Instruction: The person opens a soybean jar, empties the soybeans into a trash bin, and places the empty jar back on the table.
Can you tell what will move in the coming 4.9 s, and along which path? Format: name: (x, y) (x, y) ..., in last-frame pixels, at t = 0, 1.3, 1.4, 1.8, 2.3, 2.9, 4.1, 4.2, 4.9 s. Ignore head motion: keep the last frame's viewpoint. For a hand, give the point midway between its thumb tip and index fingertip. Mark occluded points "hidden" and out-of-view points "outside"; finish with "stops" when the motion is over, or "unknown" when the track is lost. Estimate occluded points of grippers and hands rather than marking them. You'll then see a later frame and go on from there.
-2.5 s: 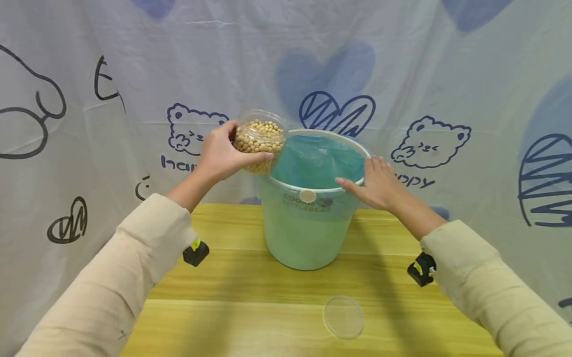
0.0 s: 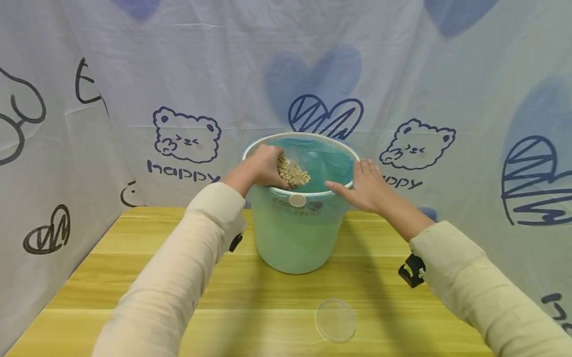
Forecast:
left hand: (285, 176) (285, 172) (285, 171) (286, 171) (284, 170) (288, 167) (298, 167) stops

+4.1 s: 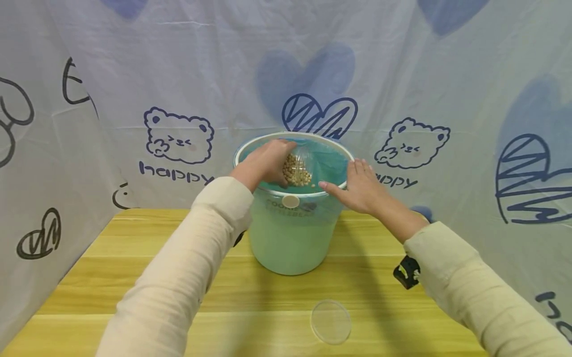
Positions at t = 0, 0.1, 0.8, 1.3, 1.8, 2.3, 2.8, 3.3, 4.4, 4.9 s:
clear plastic jar: (297, 165) (297, 165) (296, 168) (294, 167) (293, 166) (290, 168) (287, 169) (281, 168) (272, 155) (266, 150)
yellow soybeans: (295, 172) (295, 172) (293, 174) (291, 175) (288, 173) (284, 175) (285, 178) (280, 177) hidden hidden
left hand: (292, 167) (292, 167) (289, 167) (287, 168) (286, 166) (284, 168) (281, 163) (279, 158) (287, 150) (281, 144)

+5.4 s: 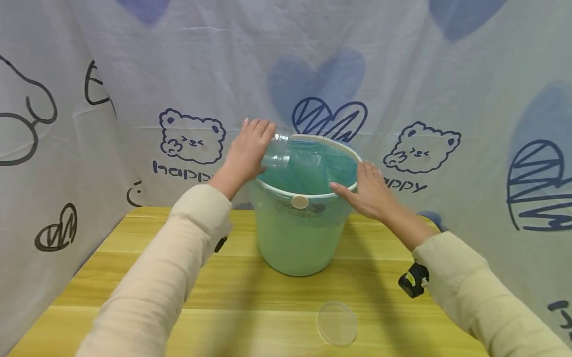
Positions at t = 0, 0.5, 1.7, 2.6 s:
clear plastic jar: (271, 149) (266, 133) (238, 227) (255, 298)
left hand: (269, 148) (262, 134) (238, 227) (255, 293)
right hand: (343, 171) (343, 178) (328, 294) (326, 313)

